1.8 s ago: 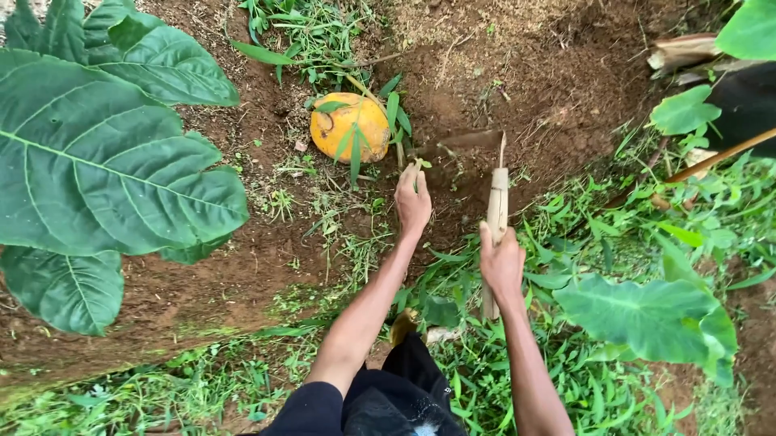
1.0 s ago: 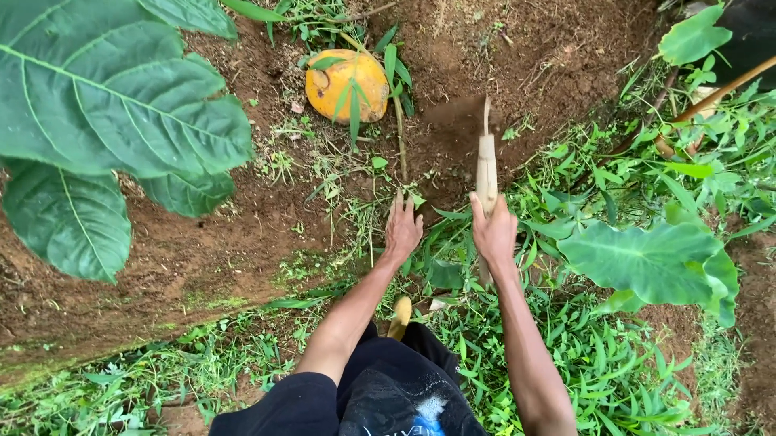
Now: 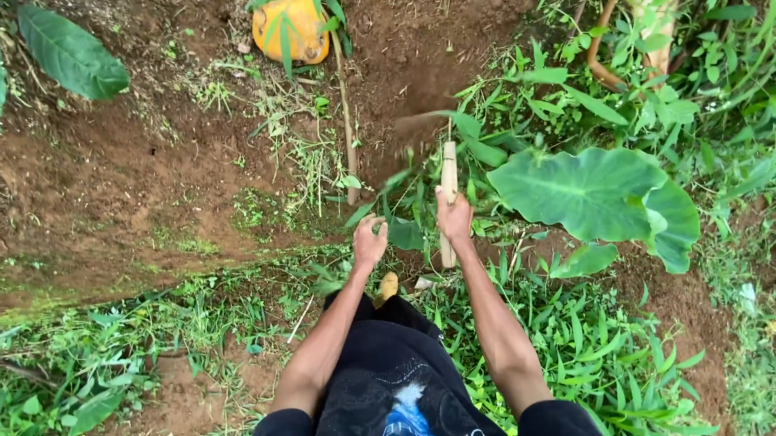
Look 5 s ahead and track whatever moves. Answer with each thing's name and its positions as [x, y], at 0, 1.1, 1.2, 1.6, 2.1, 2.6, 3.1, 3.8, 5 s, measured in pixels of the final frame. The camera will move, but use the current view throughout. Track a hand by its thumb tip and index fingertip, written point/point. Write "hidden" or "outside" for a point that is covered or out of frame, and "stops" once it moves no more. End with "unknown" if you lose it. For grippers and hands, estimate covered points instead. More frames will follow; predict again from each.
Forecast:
hand hoe with wooden handle: [450, 161] [493, 122] [470, 129] [328, 110] [287, 118] [275, 137] [401, 152] [485, 193] [478, 161]
bunch of grassy weeds: [415, 184] [415, 184] [415, 184] [415, 184] [415, 184] [415, 184] [415, 184] [415, 184] [438, 153]
left hand: [385, 224]/[384, 220] [402, 235]/[404, 234] [398, 235]/[401, 233] [352, 265]/[352, 257] [321, 259]/[322, 252] [261, 248]/[266, 240] [269, 231]/[276, 231] [409, 239]/[410, 237] [440, 165]/[437, 171]
right hand: [435, 191]/[440, 203] [480, 159]/[458, 181] [461, 162]/[444, 179] [333, 135]/[339, 152] [297, 144]/[301, 166] [280, 158]/[279, 179] [389, 174]/[388, 187] [474, 215]/[470, 231] [465, 188]/[464, 192]

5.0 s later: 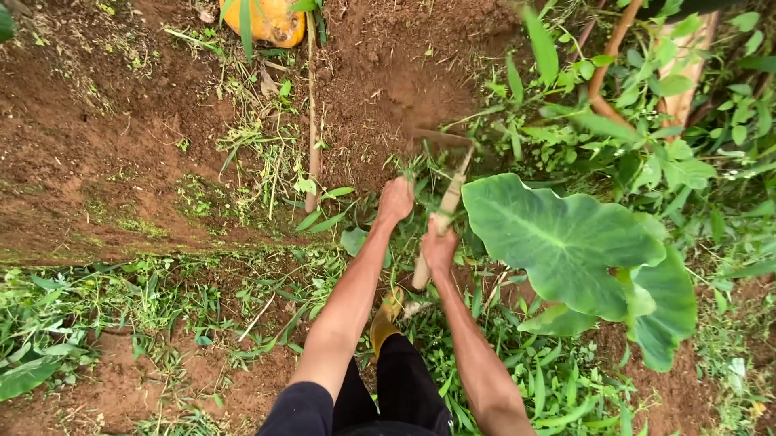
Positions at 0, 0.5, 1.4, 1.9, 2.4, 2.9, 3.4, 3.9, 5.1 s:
hand hoe with wooden handle: [452, 194] [451, 190] [417, 227] [386, 194] [390, 172] [395, 249] [541, 341] [752, 396] [695, 125]
long dried brown banana leaf stalk: [612, 48] [612, 48] [612, 48] [612, 48] [612, 48] [612, 48] [612, 48] [612, 48] [570, 68]
bunch of grassy weeds: [418, 173] [413, 185] [366, 221] [336, 230] [296, 251] [277, 259] hidden hidden hidden
left hand: [416, 188]/[412, 193] [408, 190]/[409, 201] [369, 236]/[368, 233] [334, 250]/[337, 247] [304, 261]/[297, 256] [332, 255]/[331, 244] [442, 331]/[446, 328] [706, 85]/[627, 40] [559, 66]/[556, 87]
right hand: [432, 221]/[430, 225] [429, 219]/[423, 224] [398, 236]/[387, 256] [368, 222]/[369, 233] [373, 197]/[368, 204] [381, 269]/[380, 280] [513, 353]/[500, 358] [710, 380]/[669, 383] [654, 177]/[650, 190]

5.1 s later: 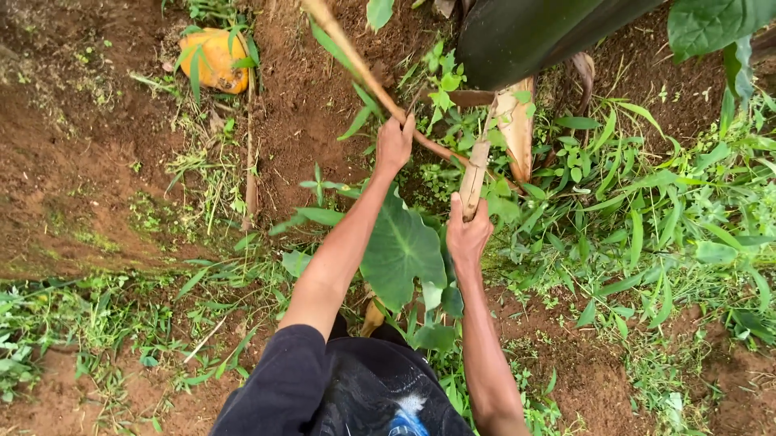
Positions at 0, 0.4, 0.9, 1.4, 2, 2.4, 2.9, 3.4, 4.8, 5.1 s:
hand hoe with wooden handle: [478, 161] [439, 124] [436, 99] [440, 184] [469, 178] [423, 133] [466, 168] [483, 189] [515, 170] [480, 155]
long dried brown banana leaf stalk: [403, 120] [392, 119] [380, 189] [426, 195] stops
small leafy weed sprig: [443, 73] [428, 22] [448, 11] [430, 72] [403, 88] [360, 112] [342, 151] [372, 166] stops
handful of small green weeds: hidden hidden hidden hidden hidden hidden [449, 125] [449, 125] [453, 165] [429, 160]
left hand: [411, 118]/[415, 133] [407, 115]/[414, 130] [387, 193]/[377, 202] [388, 115]/[386, 99] [421, 74]/[418, 62] [400, 100]/[402, 102] [379, 157]/[370, 152] [435, 151]/[424, 139] [442, 180]/[436, 175] [434, 161]/[433, 169]
right hand: [456, 197]/[459, 206] [416, 158]/[426, 168] [407, 132]/[415, 140] [412, 203]/[412, 218] [432, 195]/[435, 200] [395, 155]/[395, 162] [434, 175]/[421, 179] [455, 199]/[438, 210] [499, 179]/[492, 191] [470, 172]/[472, 178]

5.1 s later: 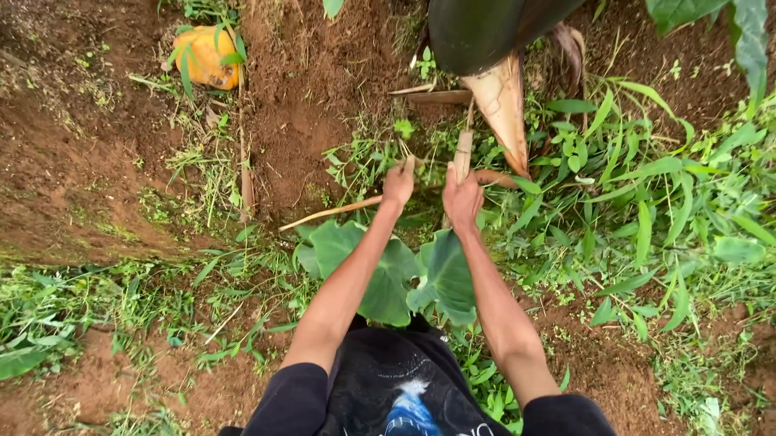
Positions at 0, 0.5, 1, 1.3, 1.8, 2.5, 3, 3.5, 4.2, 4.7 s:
hand hoe with wooden handle: [463, 148] [438, 145] [438, 137] [427, 166] [373, 184] [396, 178] [409, 198] [397, 217] [374, 214] [412, 217]
handful of small green weeds: [406, 155] [382, 182] [354, 162] [337, 148] [345, 154] [354, 162] [349, 168] [339, 202] [294, 247] [308, 244]
left hand: [412, 156]/[417, 163] [394, 201]/[394, 212] [363, 168]/[345, 165] [353, 153]/[329, 148] [327, 165]/[327, 159] [350, 174]/[340, 169] [343, 176]/[345, 186] [345, 209]/[349, 211] [303, 249]/[294, 242] [317, 253]/[320, 244]
right hand: [452, 167]/[456, 173] [429, 164]/[428, 175] [420, 152]/[425, 168] [415, 183]/[414, 195] [361, 194]/[358, 214] [380, 191]/[369, 208] [391, 209]/[394, 222] [389, 227]/[387, 244] [368, 211]/[373, 218] [384, 221]/[402, 226]

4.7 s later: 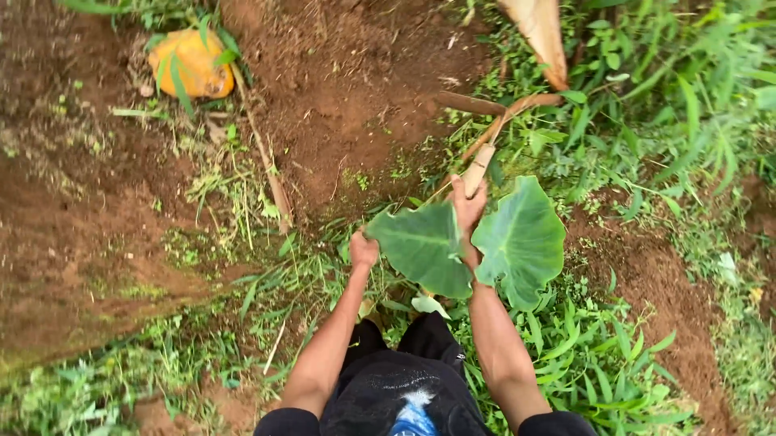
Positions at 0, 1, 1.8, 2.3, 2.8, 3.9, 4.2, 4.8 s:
hand hoe with wooden handle: [480, 161] [643, 136] [648, 209] [683, 84] [659, 40] outside [662, 3] [641, 18]
long dried brown banana leaf stalk: [480, 140] [480, 140] [480, 140] [480, 140] [512, 118] [540, 113] [563, 127] [558, 145]
left hand: [373, 237]/[371, 228] [545, 179]/[529, 161] [539, 173]/[526, 164] [613, 67]/[558, 76] [575, 84]/[548, 90] [591, 92]/[537, 112] [604, 103]/[557, 120] [599, 159]/[555, 178]
right hand: [453, 174]/[470, 175] [617, 160]/[625, 156] [624, 222]/[631, 217] [670, 113]/[673, 96] [664, 76]/[671, 70] [661, 31]/[667, 25] [650, 36]/[654, 29] [635, 51]/[638, 35]

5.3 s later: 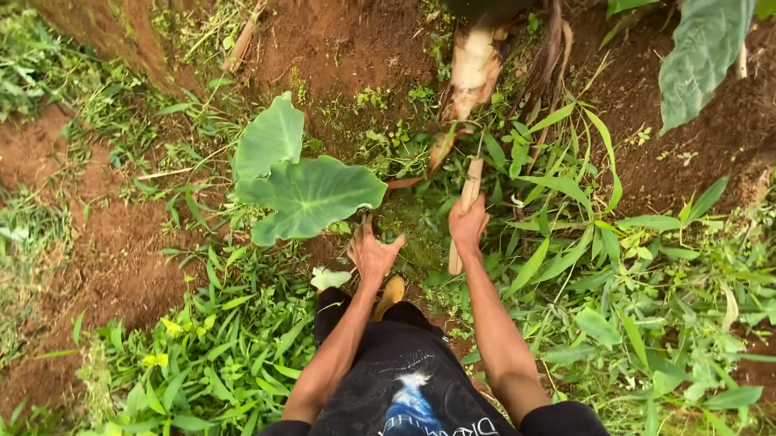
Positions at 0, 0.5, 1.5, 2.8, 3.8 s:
hand hoe with wooden handle: [473, 177] [482, 144] [484, 187] [445, 162] [434, 114]
long dried brown banana leaf stalk: [406, 183] [403, 179] [412, 211] hidden [342, 209]
left hand: [402, 235]/[369, 215] [393, 253]/[365, 228] [436, 317]/[400, 311] [390, 244]/[373, 247] [351, 241]/[339, 234]
right hand: [458, 202]/[465, 198] [466, 169]/[491, 165] [475, 214]/[490, 207] [435, 187]/[445, 193] [414, 135]/[424, 140]

